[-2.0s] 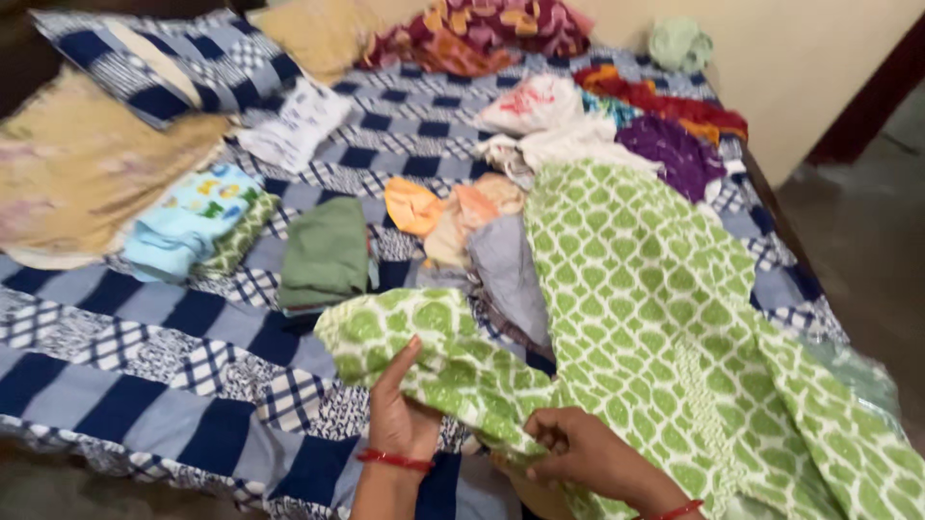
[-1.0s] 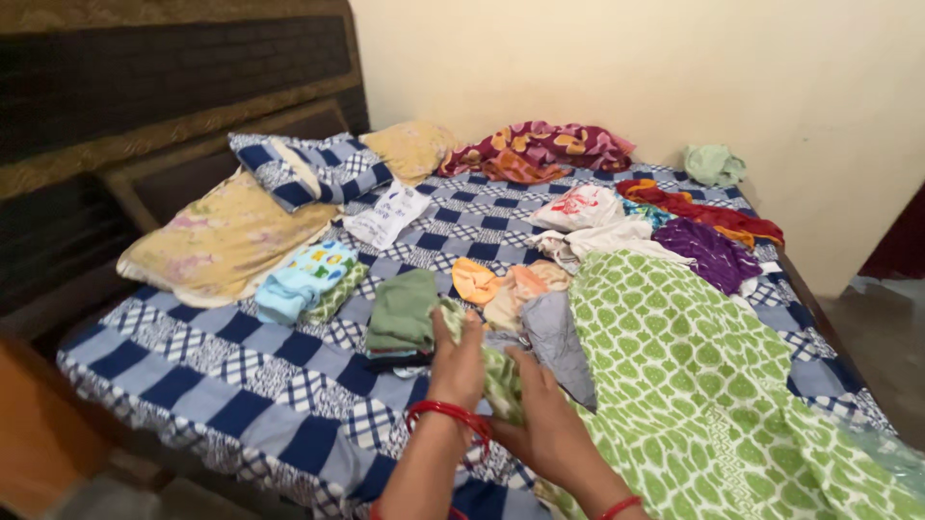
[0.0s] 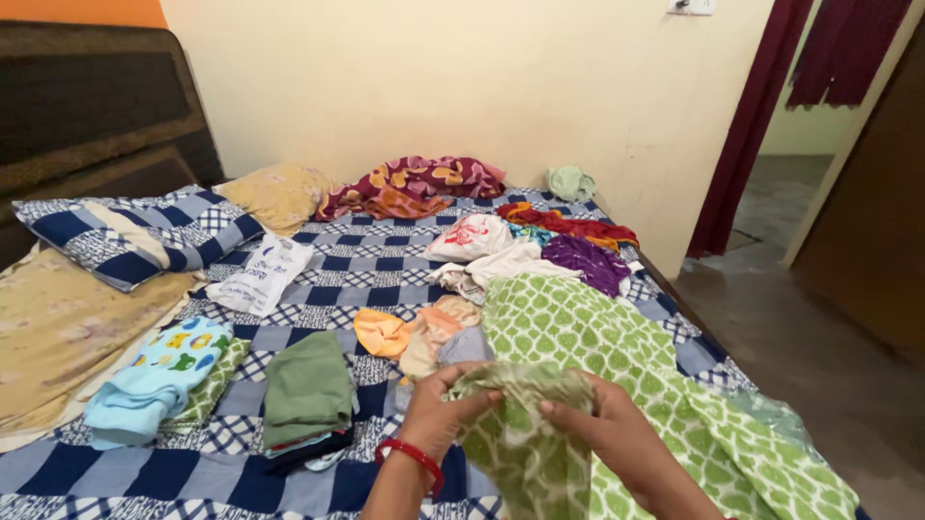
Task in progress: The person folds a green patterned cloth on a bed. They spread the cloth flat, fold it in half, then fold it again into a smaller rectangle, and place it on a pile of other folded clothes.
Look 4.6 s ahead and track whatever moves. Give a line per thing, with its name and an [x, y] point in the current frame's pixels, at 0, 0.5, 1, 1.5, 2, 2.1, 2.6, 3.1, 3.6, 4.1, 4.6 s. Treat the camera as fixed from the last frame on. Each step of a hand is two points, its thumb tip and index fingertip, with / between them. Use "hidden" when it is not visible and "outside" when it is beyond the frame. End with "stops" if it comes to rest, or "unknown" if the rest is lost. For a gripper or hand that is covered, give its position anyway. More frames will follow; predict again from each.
green and white patterned tunic: [614, 383] [619, 402] [627, 410] [632, 433] [631, 438] [631, 438] [631, 438] [631, 438] [647, 460] [649, 451] [645, 451]
left hand: [496, 396]/[493, 373] [577, 388]/[556, 381] [598, 366]/[581, 363] [598, 398]/[583, 376] [621, 380]/[596, 378] [631, 379]/[604, 379] [695, 457]/[651, 458] outside outside outside outside
right hand: [545, 408]/[541, 402] [653, 390]/[661, 391] [669, 382]/[678, 379] [666, 417]/[662, 403] [673, 406]/[668, 401] [687, 406]/[681, 400] [809, 463]/[800, 453] outside outside outside [869, 513]/[862, 496]

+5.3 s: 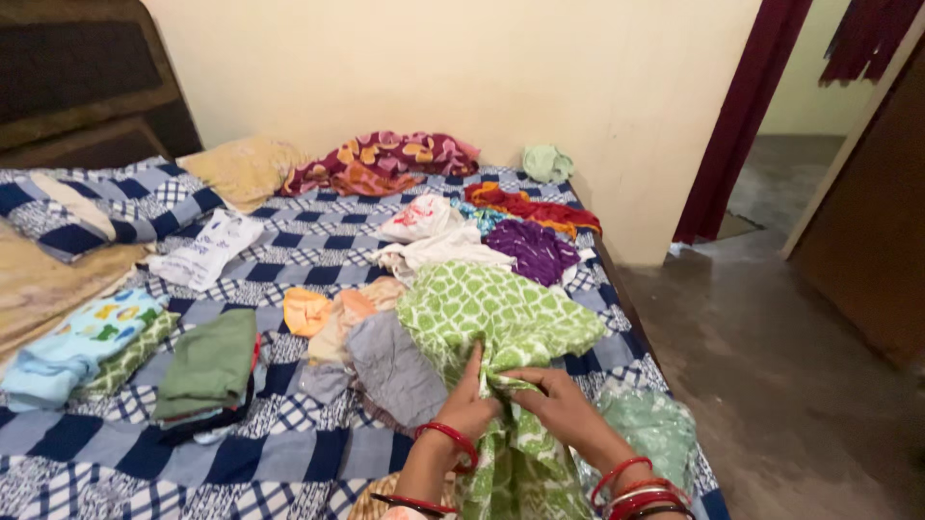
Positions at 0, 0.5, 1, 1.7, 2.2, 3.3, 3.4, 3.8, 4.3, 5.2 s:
green and white patterned tunic: [506, 361] [501, 345] [476, 316] [481, 327] [468, 325] [390, 227] [380, 241] [341, 278] [313, 285] [387, 267]
left hand: [498, 408]/[476, 342] [486, 311]/[481, 305] [461, 292]/[464, 292] [478, 322]/[456, 300] [488, 276]/[471, 229] [320, 45]/[356, 36] [285, 37]/[328, 24] outside outside [260, 291]/[276, 241]
right hand: [515, 395]/[503, 380] [519, 312]/[503, 320] [481, 307]/[480, 275] [473, 297]/[473, 289] [479, 271]/[474, 248] [448, 229]/[449, 197] [427, 235]/[429, 207] [308, 254]/[313, 189] [228, 254]/[225, 181] [356, 363]/[346, 312]

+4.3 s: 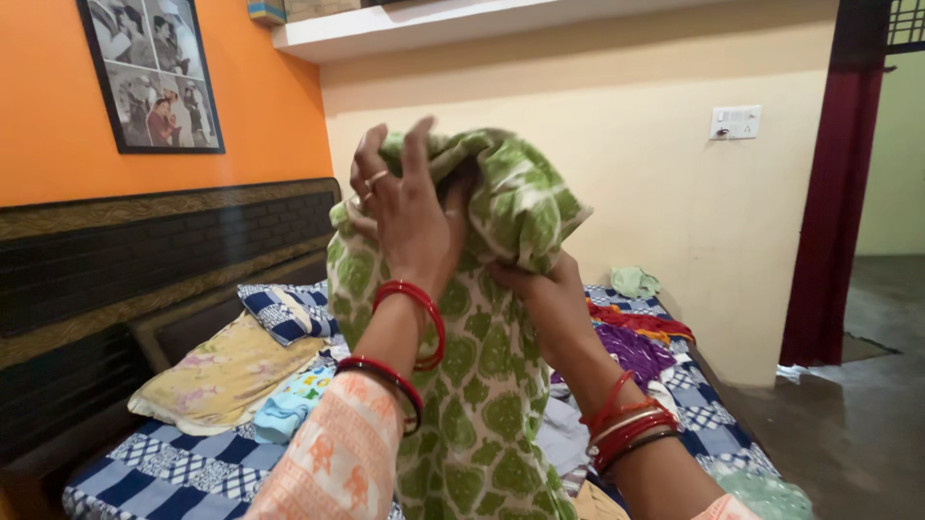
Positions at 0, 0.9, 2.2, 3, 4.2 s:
green and white patterned tunic: [470, 339] [514, 337] [618, 394] [618, 398] [566, 377]
left hand: [457, 190]/[429, 137] [484, 304]/[488, 285] [588, 318]/[601, 302] [623, 338]/[614, 316] [638, 367]/[608, 330]
right hand: [496, 272]/[495, 249] [532, 333]/[521, 316] [641, 302]/[668, 283] [638, 459]/[647, 448] [634, 453]/[656, 425]

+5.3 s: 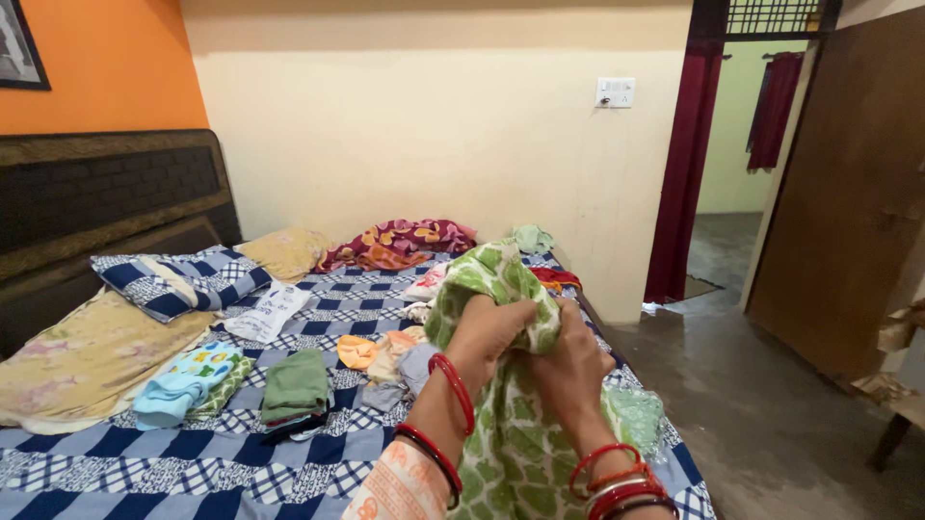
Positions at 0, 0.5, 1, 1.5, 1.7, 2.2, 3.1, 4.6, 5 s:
green and white patterned tunic: [517, 383] [552, 398] [545, 406] [563, 450] [551, 437] [567, 432] [540, 473] [525, 397] [501, 331]
left hand: [537, 309]/[537, 305] [552, 410]/[534, 358] [545, 466]/[560, 431] [510, 416]/[530, 383] [500, 409]/[520, 372] [489, 428]/[497, 373] [471, 391]/[466, 385] [458, 359]/[458, 328] [441, 296]/[441, 286]
right hand: [516, 338]/[556, 298] [529, 337]/[543, 288] [526, 357]/[529, 308] [620, 348]/[644, 348] [622, 367]/[622, 395] [614, 320]/[606, 333] [608, 393]/[616, 372] [579, 315]/[611, 257] [547, 278]/[548, 251]

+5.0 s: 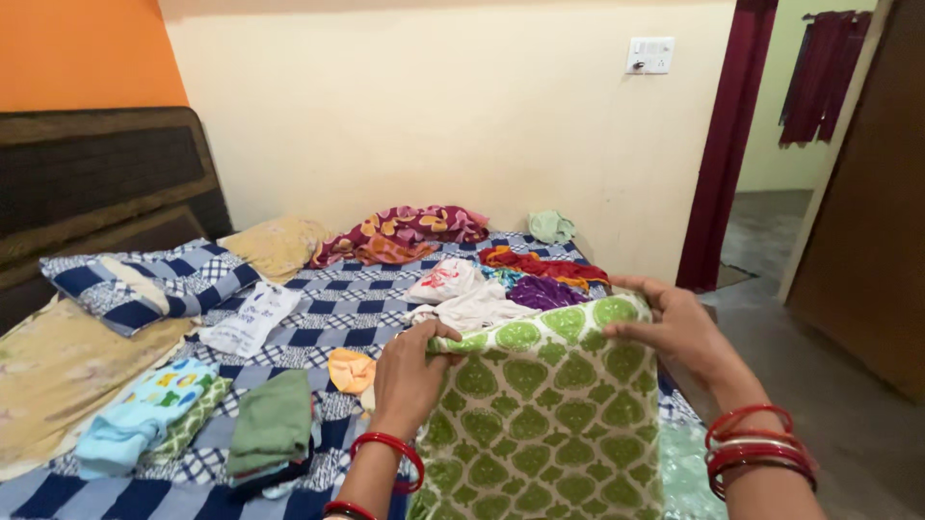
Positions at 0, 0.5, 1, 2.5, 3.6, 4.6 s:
green and white patterned tunic: [542, 412] [525, 349] [540, 333] [516, 381] [534, 441] [519, 436]
left hand: [452, 354]/[452, 339] [482, 305]/[466, 266] [483, 291]/[471, 278] [479, 348]/[479, 335] [497, 403]/[477, 403] [475, 426]/[435, 423]
right hand: [610, 329]/[609, 285] [580, 266]/[583, 258] [587, 269]/[581, 257] [579, 333]/[574, 326] [569, 406]/[575, 392] [536, 401]/[546, 402]

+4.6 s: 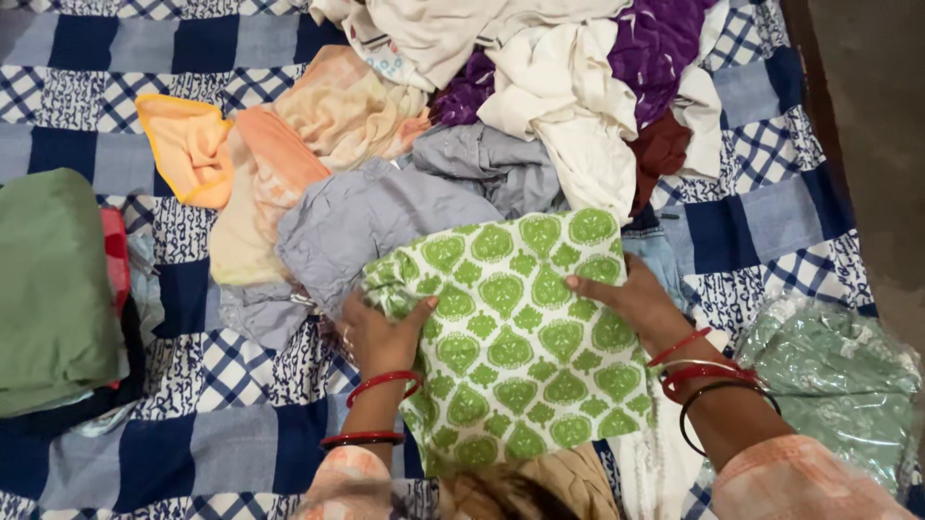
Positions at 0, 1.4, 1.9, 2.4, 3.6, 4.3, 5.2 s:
green and white patterned tunic: [517, 339] [566, 290] [630, 242] [583, 106] [565, 361] outside hidden
left hand: [433, 303]/[355, 286] [458, 273]/[483, 169] [599, 159]/outside [475, 57]/[525, 8] unknown
right hand: [568, 281]/[583, 259] [740, 291]/[847, 78] [722, 223]/[767, 168] [670, 187]/[681, 87] [891, 475]/[765, 325] [699, 494]/[656, 396] outside

